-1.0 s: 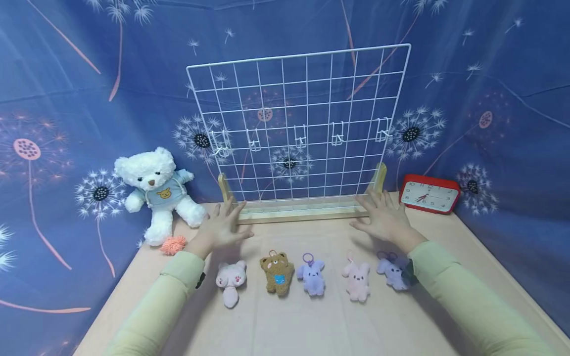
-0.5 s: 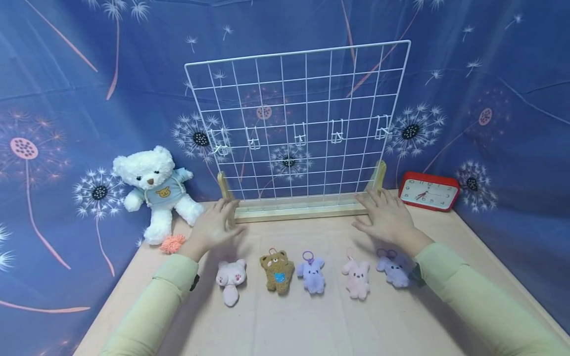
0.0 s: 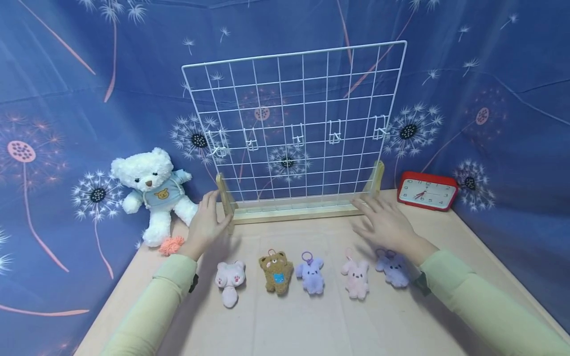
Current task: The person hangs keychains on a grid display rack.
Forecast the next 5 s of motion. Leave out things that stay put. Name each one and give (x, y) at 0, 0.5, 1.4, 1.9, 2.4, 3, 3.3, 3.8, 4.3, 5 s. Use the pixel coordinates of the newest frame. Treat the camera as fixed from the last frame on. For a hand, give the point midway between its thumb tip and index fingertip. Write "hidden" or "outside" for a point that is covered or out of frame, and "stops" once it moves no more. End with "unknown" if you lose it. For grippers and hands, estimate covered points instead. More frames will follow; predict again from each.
purple plush bunny keychain: (393, 271) (393, 271) (393, 271) (395, 271) (395, 271) (395, 269) (394, 268) (384, 256) (375, 242) (370, 218)
right hand: (359, 214) (367, 220) (385, 249) (386, 252) (388, 253) (389, 247) (388, 242) (388, 230) (388, 218) (383, 201)

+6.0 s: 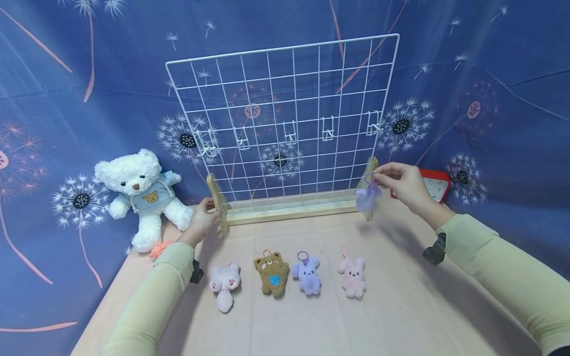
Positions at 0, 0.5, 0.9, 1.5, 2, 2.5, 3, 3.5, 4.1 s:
purple plush bunny keychain: (367, 198) (367, 188) (369, 179) (371, 165) (374, 158) (376, 156) (377, 156) (370, 156) (365, 154)
right hand: (381, 174) (384, 160) (387, 148) (392, 134) (395, 127) (396, 126) (393, 127) (387, 126) (385, 124)

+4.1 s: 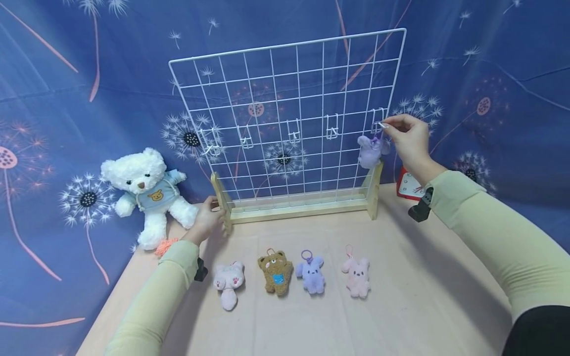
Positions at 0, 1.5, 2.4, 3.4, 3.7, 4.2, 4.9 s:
pink plush bunny keychain: (357, 277) (357, 277) (357, 277) (356, 276) (356, 276) (357, 273) (354, 261)
right hand: (391, 121) (368, 206) (355, 247) (354, 248) (355, 245) (356, 237) (355, 226)

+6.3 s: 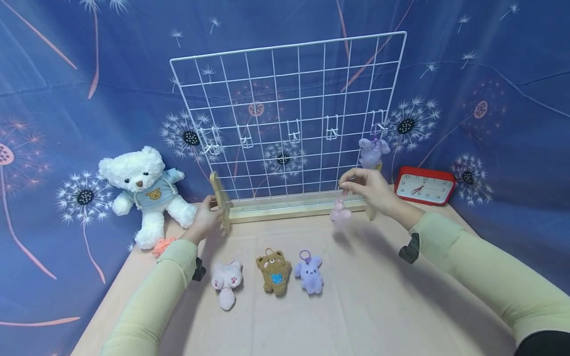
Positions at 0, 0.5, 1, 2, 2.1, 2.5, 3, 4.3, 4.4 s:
pink plush bunny keychain: (340, 215) (339, 199) (338, 185) (337, 169) stops
right hand: (347, 185) (348, 167) (348, 151) (346, 130) (346, 130) (345, 131) (343, 129) (356, 134) (356, 139)

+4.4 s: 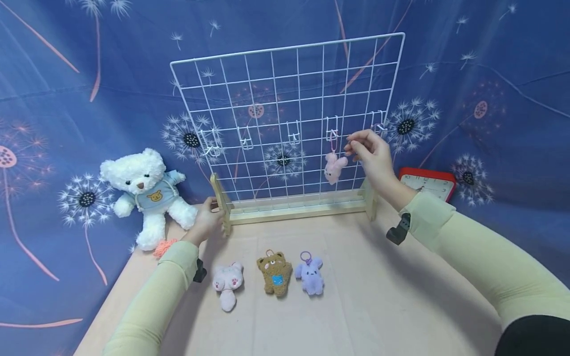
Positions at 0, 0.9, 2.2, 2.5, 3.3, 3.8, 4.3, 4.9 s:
purple plush bunny keychain: (310, 276) (310, 276) (311, 278) (311, 278) (311, 277) (311, 275) (309, 262) (305, 241)
right hand: (356, 140) (315, 218) (309, 258) (310, 258) (314, 254) (315, 247) (314, 236) (311, 220)

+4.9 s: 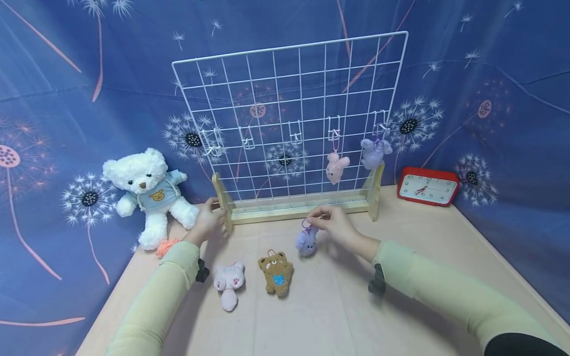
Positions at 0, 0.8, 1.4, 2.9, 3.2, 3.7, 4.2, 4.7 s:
purple plush bunny keychain: (306, 241) (304, 214) (298, 194) (293, 167) (291, 166) (292, 164) stops
right hand: (313, 220) (311, 190) (308, 167) (306, 140) (304, 138) (305, 137) (309, 138) (299, 166)

